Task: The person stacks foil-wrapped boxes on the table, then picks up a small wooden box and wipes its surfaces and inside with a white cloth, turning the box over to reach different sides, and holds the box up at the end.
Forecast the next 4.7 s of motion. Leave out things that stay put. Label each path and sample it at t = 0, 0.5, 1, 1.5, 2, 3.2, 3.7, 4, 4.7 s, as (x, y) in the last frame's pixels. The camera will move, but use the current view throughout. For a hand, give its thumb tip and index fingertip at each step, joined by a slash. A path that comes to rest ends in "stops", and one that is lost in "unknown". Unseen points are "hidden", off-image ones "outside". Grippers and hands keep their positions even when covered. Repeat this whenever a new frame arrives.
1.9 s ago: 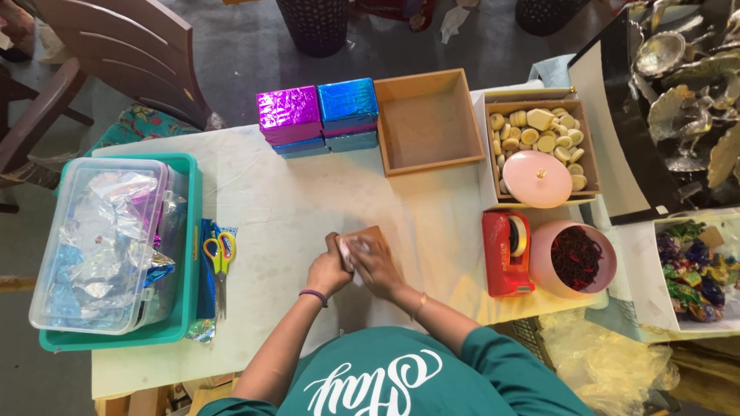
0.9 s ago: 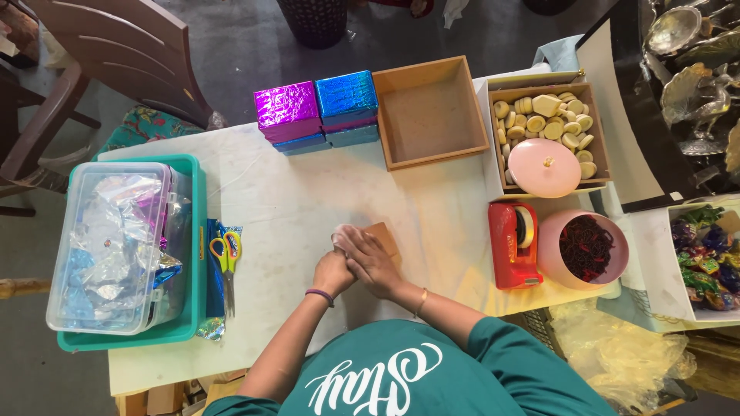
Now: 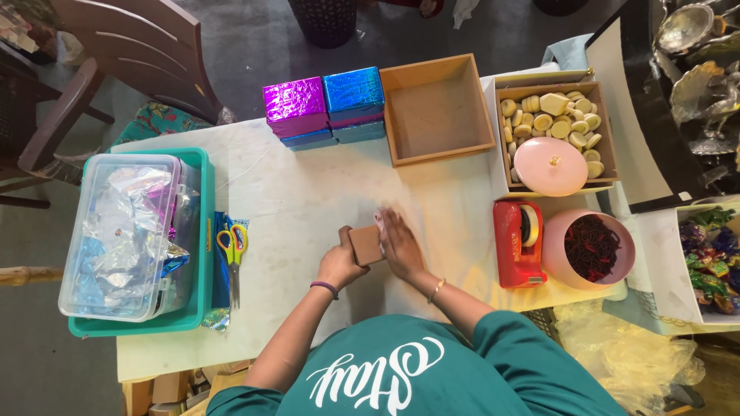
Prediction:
white cloth: (379, 225) (380, 227) (381, 225) (380, 219) (362, 238) (387, 226) (392, 210) (354, 257) (367, 238)
left hand: (366, 269)/(348, 230) (367, 269)/(346, 229) (368, 269)/(348, 229) (372, 272)/(349, 229) (378, 267)/(371, 247) (379, 259)/(367, 237) (383, 258)/(368, 236) (387, 269)/(380, 251) (376, 261)/(368, 244)
right hand: (382, 234)/(384, 211) (383, 234)/(383, 210) (384, 232)/(387, 208) (383, 229)/(379, 210) (369, 230)/(361, 232) (389, 208)/(379, 224) (407, 197)/(391, 202) (360, 249)/(359, 239) (365, 219)/(357, 222)

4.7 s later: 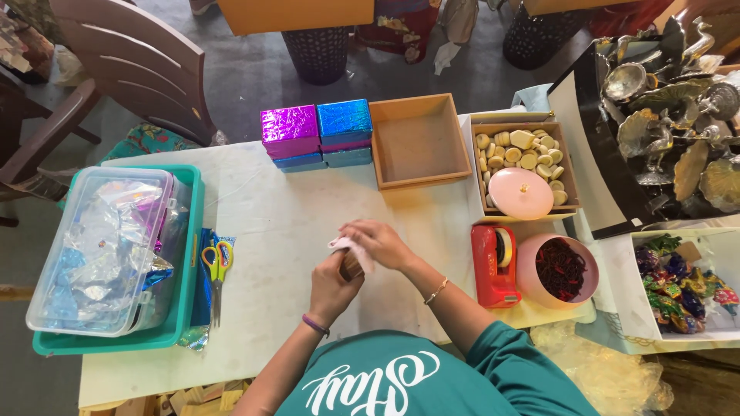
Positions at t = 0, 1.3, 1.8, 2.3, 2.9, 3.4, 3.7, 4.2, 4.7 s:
small wooden box: (351, 261) (355, 247) (354, 245) (345, 262) (340, 252) (335, 245) (332, 246) (327, 247) (334, 252)
white cloth: (351, 250) (325, 257) (325, 259) (329, 251) (356, 221) (354, 226) (340, 228) (340, 224) (354, 220)
left hand: (360, 272)/(352, 255) (360, 276)/(355, 254) (357, 277)/(350, 263) (359, 275)/(348, 277) (327, 249)/(330, 232) (321, 243)/(324, 228) (326, 241)/(328, 227) (325, 243)/(323, 229) (327, 246)/(328, 233)
right hand: (351, 232)/(342, 236) (334, 269)/(322, 260) (333, 271)/(321, 255) (342, 256)/(328, 243) (363, 233)/(353, 209) (366, 245)/(351, 220) (346, 252)/(340, 226) (345, 247)/(343, 218) (355, 237)/(354, 210)

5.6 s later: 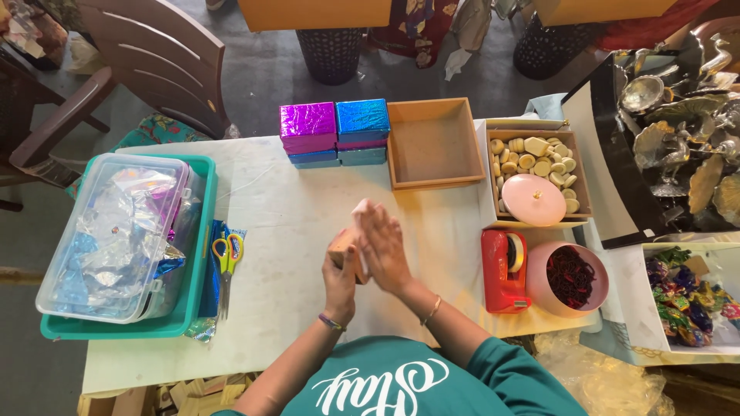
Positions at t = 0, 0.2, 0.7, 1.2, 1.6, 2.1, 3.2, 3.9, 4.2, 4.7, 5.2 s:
small wooden box: (349, 248) (349, 240) (356, 236) (374, 245) (365, 243) (364, 244) (383, 246) (365, 250) (349, 241) (346, 237) (353, 244)
white cloth: (361, 216) (372, 218) (381, 214) (390, 211) (397, 235) (395, 233) (404, 231) (382, 224) (378, 240) (378, 255) (380, 256)
left hand: (350, 247)/(346, 232) (350, 241)/(340, 224) (358, 240)/(346, 220) (377, 248)/(368, 227) (353, 240)/(352, 227) (346, 240)/(350, 227) (370, 255)/(366, 242) (353, 236)/(349, 226) (338, 228)/(332, 218) (332, 224)/(328, 216) (343, 230)/(338, 222)
right hand: (364, 241)/(362, 211) (370, 247)/(372, 218) (379, 242)/(384, 213) (401, 205)/(388, 206) (400, 227)/(387, 232) (397, 227)/(387, 227) (407, 214)/(391, 211) (382, 226)/(381, 204) (375, 248)/(373, 224) (373, 256)/(372, 234) (375, 247)/(370, 232)

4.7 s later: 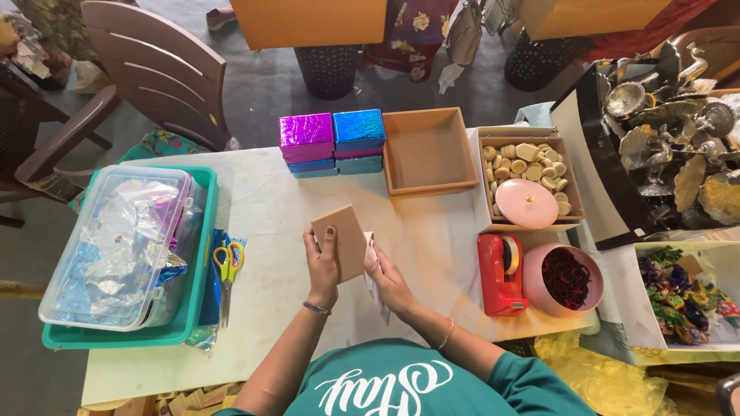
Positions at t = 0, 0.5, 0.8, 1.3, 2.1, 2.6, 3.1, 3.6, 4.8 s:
small wooden box: (341, 243) (348, 250) (363, 265) (345, 238) (354, 250) (356, 247) (346, 245) (365, 251) (361, 255)
white cloth: (372, 260) (375, 262) (380, 244) (371, 252) (345, 236) (350, 251) (356, 250) (388, 228) (381, 214)
left hand: (328, 230)/(324, 222) (339, 236)/(334, 229) (357, 249)/(341, 231) (332, 231)/(325, 217) (348, 246)/(352, 220) (340, 243)/(364, 232) (325, 239)/(349, 227) (342, 244)/(354, 225) (344, 237)/(346, 221)
right hand: (368, 260)/(366, 240) (369, 252)/(365, 239) (377, 235)/(368, 229) (361, 269)/(371, 237) (352, 250)/(352, 213) (353, 277)/(357, 238) (366, 278)/(358, 245) (386, 221)/(375, 217) (363, 247)/(384, 206)

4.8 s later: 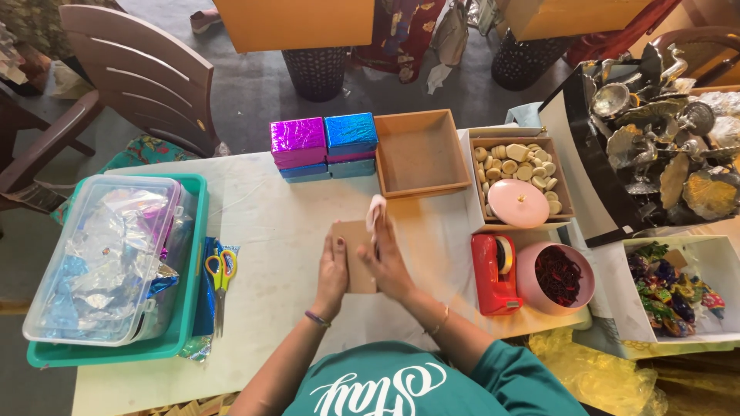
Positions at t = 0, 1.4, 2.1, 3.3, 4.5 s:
small wooden box: (356, 257) (344, 246) (332, 244) (338, 245) (366, 266)
white cloth: (376, 215) (357, 260) (347, 270) (382, 232) (385, 237)
left hand: (340, 239)/(341, 222) (323, 233)/(328, 209) (317, 236)/(313, 220) (302, 235)/(311, 216) (359, 288)/(357, 256)
right hand: (359, 249)/(379, 207) (366, 290)/(362, 250) (352, 285)/(345, 266) (377, 237)/(385, 226) (390, 264)/(385, 245)

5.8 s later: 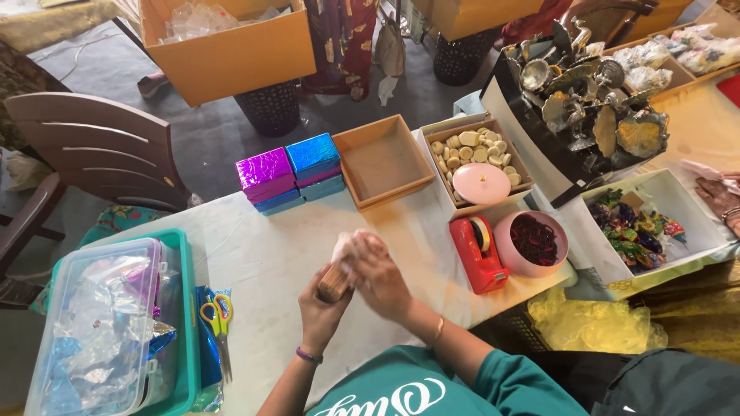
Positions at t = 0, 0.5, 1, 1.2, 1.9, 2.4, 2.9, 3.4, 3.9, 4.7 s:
small wooden box: (336, 280) (344, 274) (340, 273) (340, 277) (346, 275) (341, 279) (342, 256) (342, 274) stops
white cloth: (346, 246) (359, 247) (338, 249) (333, 260) (345, 247) (331, 268) (368, 250) (324, 266) (331, 259) (350, 257)
left hand: (351, 286)/(335, 262) (357, 284)/(345, 257) (357, 283)/(346, 263) (357, 286)/(346, 275) (359, 283)/(345, 259) (353, 290)/(342, 285) (349, 278)/(332, 251) (348, 277)/(345, 271) (357, 286)/(345, 280) (360, 280)/(345, 254)
right hand: (348, 273)/(341, 256) (365, 255)/(358, 245) (348, 263)/(337, 253) (334, 267)/(327, 256) (348, 245)/(339, 237) (327, 261)/(323, 260) (379, 231)/(360, 229) (335, 271)/(327, 258) (335, 264)/(330, 252) (345, 243)/(336, 251)

